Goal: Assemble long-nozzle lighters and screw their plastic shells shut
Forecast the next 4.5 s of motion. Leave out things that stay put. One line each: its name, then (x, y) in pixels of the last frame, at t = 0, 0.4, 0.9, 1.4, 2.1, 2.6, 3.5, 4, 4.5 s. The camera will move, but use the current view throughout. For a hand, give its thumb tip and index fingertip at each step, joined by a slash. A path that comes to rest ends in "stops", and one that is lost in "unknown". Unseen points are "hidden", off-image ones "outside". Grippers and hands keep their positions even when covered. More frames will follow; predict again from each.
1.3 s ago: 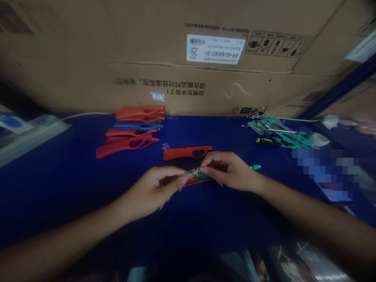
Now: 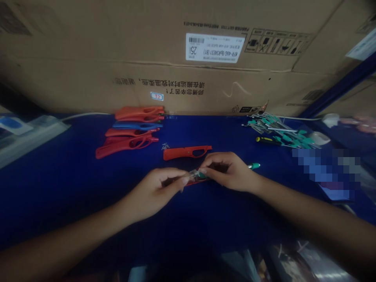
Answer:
red long-nozzle lighter body: (196, 178) (196, 177) (196, 177) (196, 178) (197, 177) (197, 177) (191, 179) (188, 180) (187, 181)
left hand: (191, 178)/(190, 189) (192, 178)/(191, 187) (192, 177)/(195, 181) (190, 179)/(194, 183) (191, 179)/(195, 180) (190, 179)/(194, 185) (183, 184)/(182, 185) (181, 185)/(186, 183) (180, 186)/(185, 185)
right hand: (200, 170)/(201, 174) (201, 167)/(198, 171) (200, 169)/(202, 172) (200, 171)/(201, 174) (202, 168)/(201, 174) (200, 170)/(200, 173) (205, 179)/(194, 170) (204, 188)/(188, 178) (204, 189)/(187, 180)

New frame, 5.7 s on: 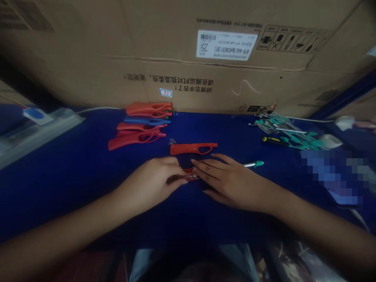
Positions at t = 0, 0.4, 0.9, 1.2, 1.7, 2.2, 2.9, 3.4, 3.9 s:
right hand: (205, 191)/(194, 171) (210, 184)/(196, 172) (204, 176)/(199, 173) (204, 177)/(199, 175) (205, 177)/(197, 171) (206, 181)/(201, 175) (205, 174)/(204, 176) stops

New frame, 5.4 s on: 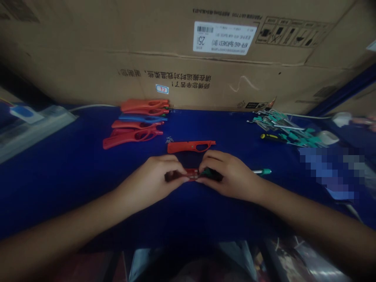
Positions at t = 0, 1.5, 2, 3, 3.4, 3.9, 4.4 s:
red long-nozzle lighter body: (193, 174) (201, 169) (202, 167) (199, 169) (195, 168) (195, 168) (193, 164)
red plastic shell cover: (190, 146) (190, 146) (190, 146) (196, 158) (193, 165) (192, 166) (191, 162)
left hand: (188, 177)/(188, 179) (184, 176)/(202, 174) (184, 176)/(203, 172) (183, 166)/(192, 157) (184, 174)/(190, 165) (183, 175)/(187, 168) (180, 169)/(188, 161)
right hand: (199, 180)/(200, 175) (215, 171)/(213, 170) (221, 154)/(204, 150) (212, 157)/(202, 149) (207, 170)/(199, 159) (207, 173)/(200, 161) (208, 167)/(203, 158)

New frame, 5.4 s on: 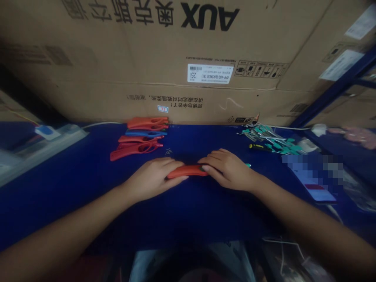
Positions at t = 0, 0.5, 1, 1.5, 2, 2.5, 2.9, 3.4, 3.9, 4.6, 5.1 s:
red long-nozzle lighter body: (190, 172) (190, 177) (190, 171) (185, 159) (185, 160) (185, 161) (188, 171) (193, 167) (193, 170) (194, 177) (191, 179)
red plastic shell cover: (188, 170) (188, 175) (187, 170) (182, 159) (182, 159) (181, 160) (185, 170) (190, 165) (190, 169) (193, 177) (190, 178)
black and yellow screwdriver: (257, 146) (257, 146) (257, 146) (257, 146) (257, 146) (257, 146) (257, 146) (257, 146) (243, 137) (210, 155) (198, 162)
left hand: (185, 177)/(186, 168) (189, 183)/(186, 180) (184, 176)/(186, 168) (178, 165)/(180, 160) (183, 167)/(180, 170) (184, 169)/(180, 172) (183, 178)/(181, 179) (182, 173)/(186, 164) (179, 176)/(183, 165) (185, 187)/(188, 176) (187, 189)/(190, 178)
right hand: (203, 171)/(198, 165) (198, 179)/(195, 175) (203, 171)/(205, 169) (230, 146)/(226, 141) (214, 151)/(211, 150) (210, 160)/(205, 150) (212, 166)/(206, 163) (209, 167)/(211, 164) (244, 147)/(240, 140) (205, 156)/(203, 149) (196, 167)/(191, 157)

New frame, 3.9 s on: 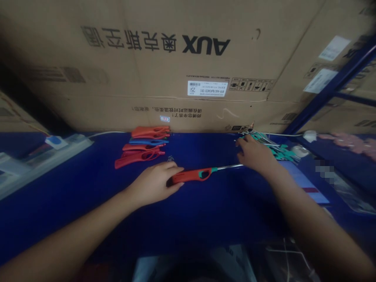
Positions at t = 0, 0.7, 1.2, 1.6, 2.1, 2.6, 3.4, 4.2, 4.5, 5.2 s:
red long-nozzle lighter body: (194, 175) (195, 183) (192, 184) (202, 183) stops
red plastic shell cover: (192, 175) (194, 182) (192, 184) (201, 182) stops
black and yellow screwdriver: (240, 143) (208, 161) (196, 168) (225, 138) (217, 151) (213, 154) (214, 154) (216, 153) (216, 155) (213, 160)
left hand: (181, 182)/(184, 171) (187, 192)/(189, 182) (189, 194)/(191, 184) (194, 194)/(197, 181) (192, 185)/(191, 171) (190, 184)/(191, 184) (191, 186)/(194, 187) (191, 188)/(193, 191) (192, 188)/(194, 190) (198, 198)/(197, 190)
right hand: (241, 153)/(237, 146) (205, 162)/(203, 155) (197, 172)/(192, 164) (221, 135)/(226, 131) (216, 142)/(222, 138) (213, 145)/(217, 142) (213, 145)/(216, 142) (213, 147)/(219, 141) (213, 152)/(219, 139) (206, 175)/(220, 146)

